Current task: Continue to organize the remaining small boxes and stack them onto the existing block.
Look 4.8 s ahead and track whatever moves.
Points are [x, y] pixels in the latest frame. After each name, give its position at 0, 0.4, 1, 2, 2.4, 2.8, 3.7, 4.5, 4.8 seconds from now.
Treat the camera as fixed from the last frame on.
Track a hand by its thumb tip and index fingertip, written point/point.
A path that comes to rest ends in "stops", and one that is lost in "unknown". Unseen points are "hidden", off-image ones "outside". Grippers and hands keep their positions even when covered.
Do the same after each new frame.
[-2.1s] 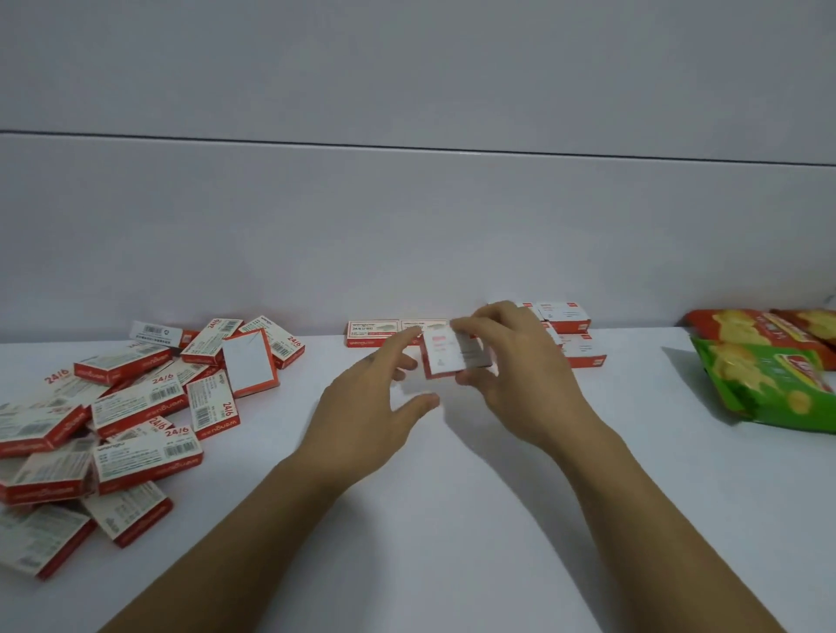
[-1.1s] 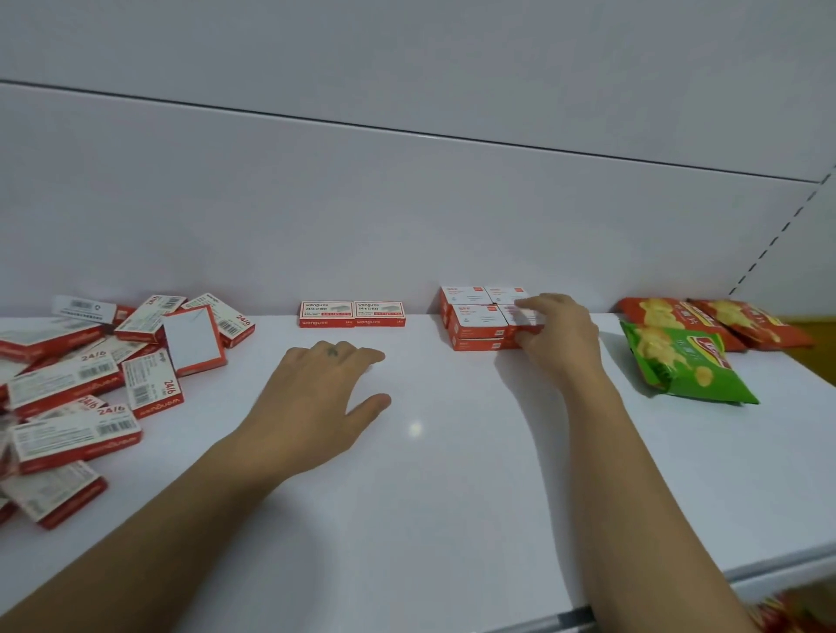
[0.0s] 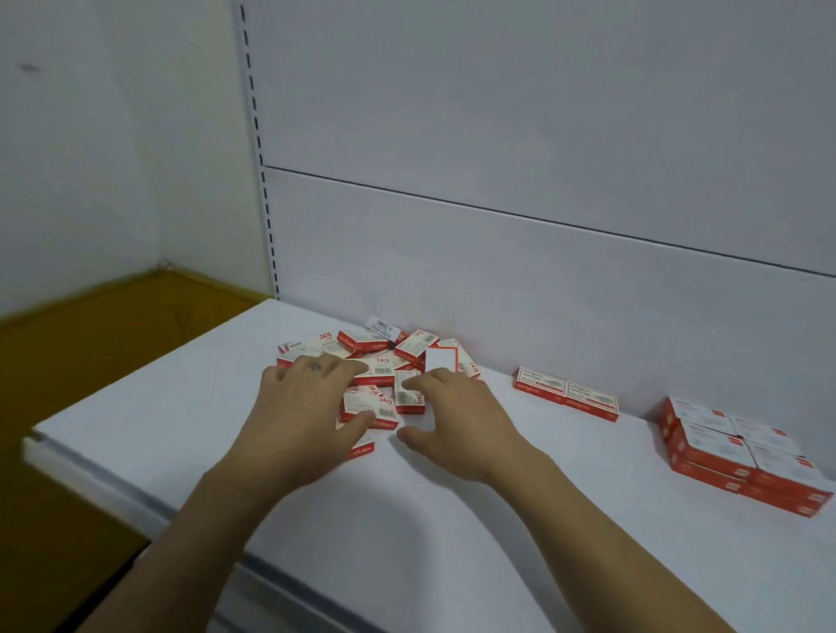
small red and white staple box: [371, 407] [354, 404] [502, 395] [590, 418] [591, 425] [588, 422] [603, 402] [549, 413] [526, 395]
left hand: [385, 399]/[369, 345] [336, 421]/[320, 363] [470, 393]/[470, 339] [577, 440]/[577, 393] [604, 451]/[610, 401] [588, 449]/[583, 400] [592, 427]/[584, 381] [522, 398]/[519, 345] [497, 373]/[499, 336]
right hand: [393, 424]/[400, 374] [358, 413]/[370, 412] [495, 411]/[497, 369] [584, 439]/[602, 384] [583, 424]/[584, 402] [620, 435]/[594, 407] [608, 409]/[601, 394] [559, 429]/[559, 413] [538, 410]/[536, 399]

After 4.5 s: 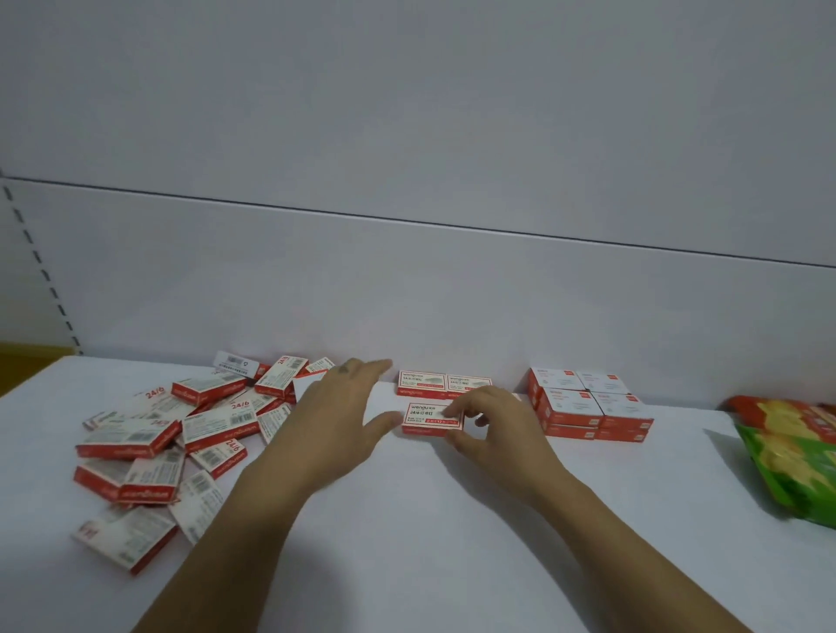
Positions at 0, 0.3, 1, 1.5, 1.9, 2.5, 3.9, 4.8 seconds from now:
small red and white staple box: [432, 418] [409, 403] [419, 401] stops
white-topped red box: [308, 385] [308, 385] [308, 385] [308, 385] [317, 400] [356, 382] [390, 400] [537, 384]
left hand: [403, 410]/[392, 353] [373, 389]/[369, 347] [361, 404]/[360, 374] [348, 402]/[348, 368] [341, 422]/[323, 354] [372, 390]/[353, 356] [402, 426]/[387, 371] [536, 423]/[521, 357]
right hand: [445, 429]/[442, 412] [423, 413]/[420, 402] [432, 412]/[433, 404] [424, 408]/[435, 404] [395, 431]/[406, 390] [393, 436]/[394, 389] [410, 412]/[412, 375] [541, 406]/[537, 374]

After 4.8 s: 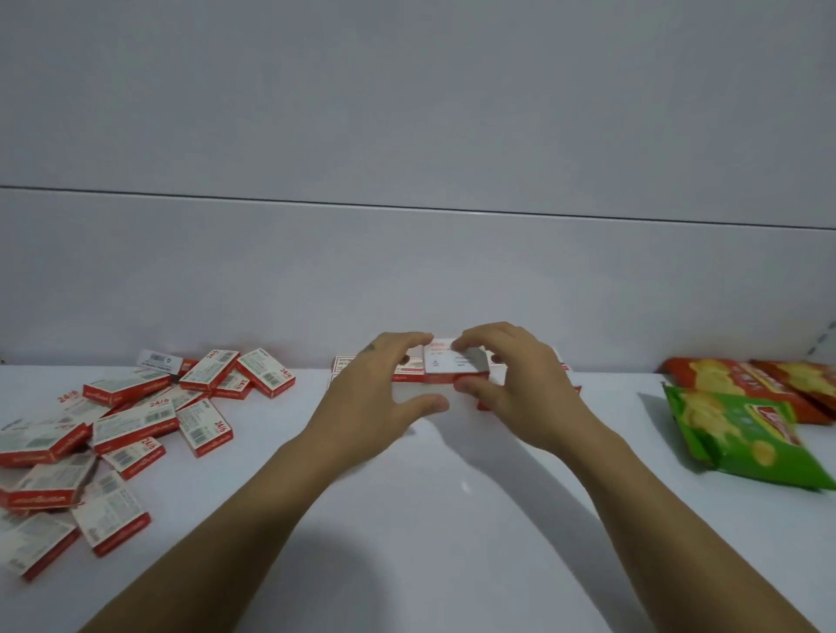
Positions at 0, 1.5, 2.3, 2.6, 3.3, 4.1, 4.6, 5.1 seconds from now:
white-topped red box: [456, 360] [509, 416] stops
small red and white staple box: [110, 513] [110, 513] [110, 513] [116, 503] [221, 448] [454, 407] [448, 393] [447, 402]
left hand: [448, 399]/[434, 334] [473, 432]/[459, 381] [81, 528]/[56, 447] [23, 558]/[32, 472] [168, 483]/[169, 405] [447, 432]/[438, 373] [438, 416]/[436, 365] [422, 388]/[427, 397]
right hand: [457, 382]/[453, 350] [512, 421]/[509, 396] [78, 549]/[123, 456] [40, 560]/[109, 478] [221, 465]/[214, 413] [475, 426]/[467, 380] [467, 408]/[464, 373] [478, 385]/[464, 382]

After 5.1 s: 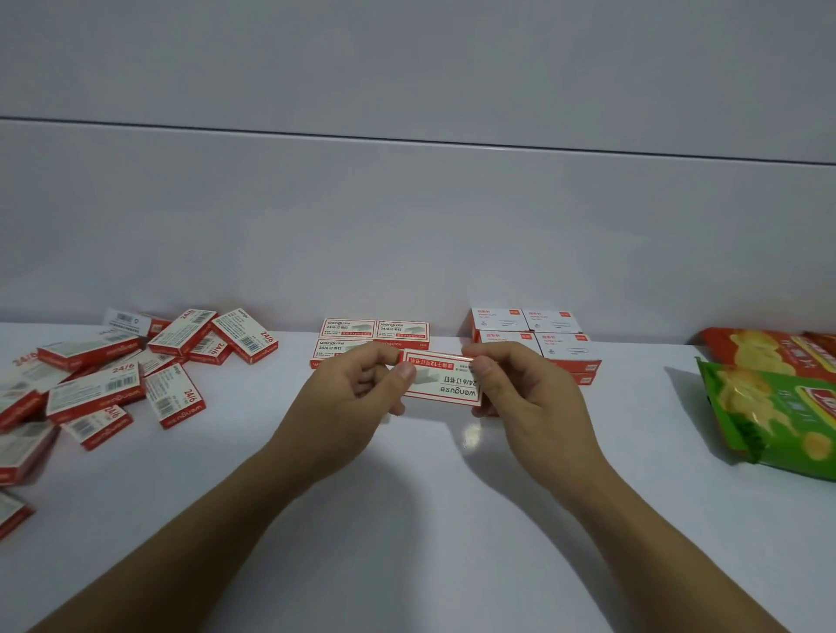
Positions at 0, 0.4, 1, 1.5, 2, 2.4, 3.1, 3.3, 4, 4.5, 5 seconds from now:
small red and white staple box: [440, 377] [426, 358] [430, 381] [436, 363] [416, 346] [408, 326] [401, 352] [399, 354] [410, 350] stops
small red and white staple box: [174, 395] [174, 395] [174, 395] [174, 395] [174, 395] [174, 395] [174, 395] [174, 395] [181, 392] [167, 387] [256, 361]
left hand: [409, 363]/[415, 372] [421, 378]/[406, 346] [409, 374]/[427, 343] [419, 392]/[413, 327] [389, 364]/[381, 306] [342, 343]/[334, 291] [348, 364]/[343, 345] [351, 370]/[344, 345] [80, 437]/[57, 381] [41, 452]/[21, 389] [163, 396]/[161, 336]
right hand: [477, 360]/[460, 355] [456, 371]/[448, 372] [477, 370]/[463, 365] [472, 366]/[465, 356] [419, 380]/[428, 328] [416, 342]/[420, 301] [409, 372]/[414, 372] [398, 359]/[404, 337] [160, 420]/[191, 385] [137, 405]/[157, 393] [257, 373]/[233, 330]

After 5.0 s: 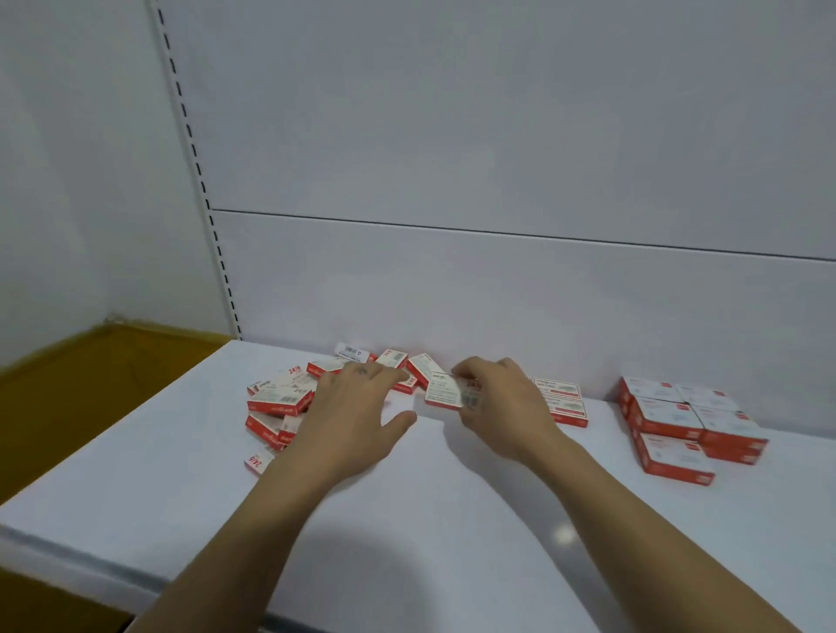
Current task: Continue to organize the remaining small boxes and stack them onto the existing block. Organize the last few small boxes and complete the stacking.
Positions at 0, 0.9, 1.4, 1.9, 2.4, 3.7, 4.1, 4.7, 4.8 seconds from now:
small red and white staple box: [452, 394] [511, 410] [513, 421] [518, 420] [524, 407] [507, 418] [508, 417] hidden hidden
left hand: [416, 405]/[411, 363] [505, 431]/[504, 389] [527, 441]/[516, 399] [512, 431]/[516, 389] [538, 442]/[523, 388] [468, 411]/[466, 384] [464, 410]/[459, 387] [434, 390]/[429, 360] [422, 384]/[417, 353]
right hand: [466, 401]/[451, 367] [521, 423]/[525, 378] [507, 419]/[514, 398] [534, 403]/[518, 400] [522, 413]/[529, 390] [515, 422]/[522, 402] [513, 421]/[522, 396] [443, 396]/[456, 372] [435, 389]/[449, 375]

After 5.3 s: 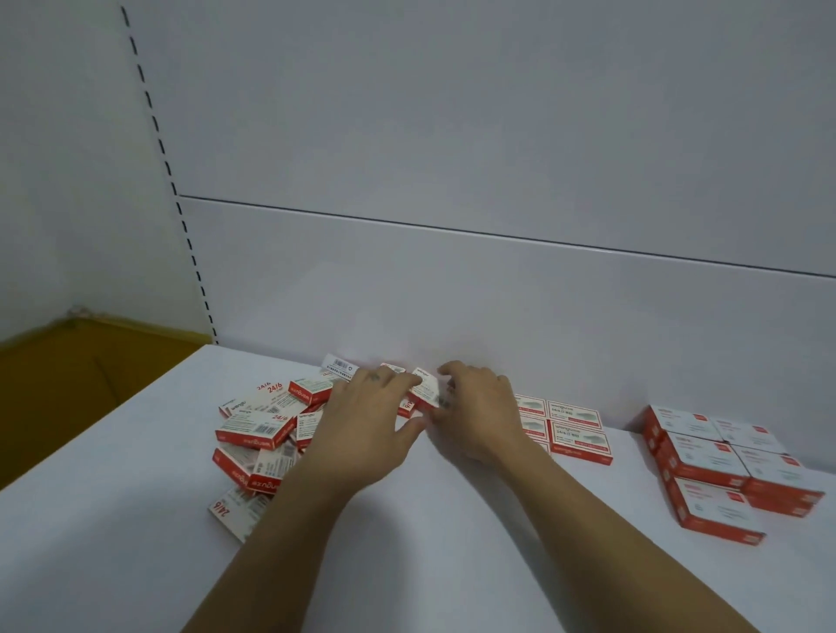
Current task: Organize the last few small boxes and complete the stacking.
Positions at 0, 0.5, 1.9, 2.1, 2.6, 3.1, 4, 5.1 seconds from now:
small red and white staple box: [426, 389] [509, 429] [569, 477] [571, 481] [571, 458] [554, 460] [597, 475] [603, 482]
left hand: [429, 405]/[424, 366] [496, 449]/[492, 377] [563, 504]/[553, 432] [558, 490]/[549, 422] [578, 506]/[568, 438] [529, 485]/[537, 421] [514, 482]/[505, 447] [423, 453]/[417, 408]
right hand: [426, 399]/[437, 369] [516, 448]/[505, 389] [588, 451]/[558, 445] [577, 482]/[564, 453] [588, 454]/[568, 422] [562, 473]/[568, 414] [606, 482]/[598, 451] [457, 454]/[464, 397]

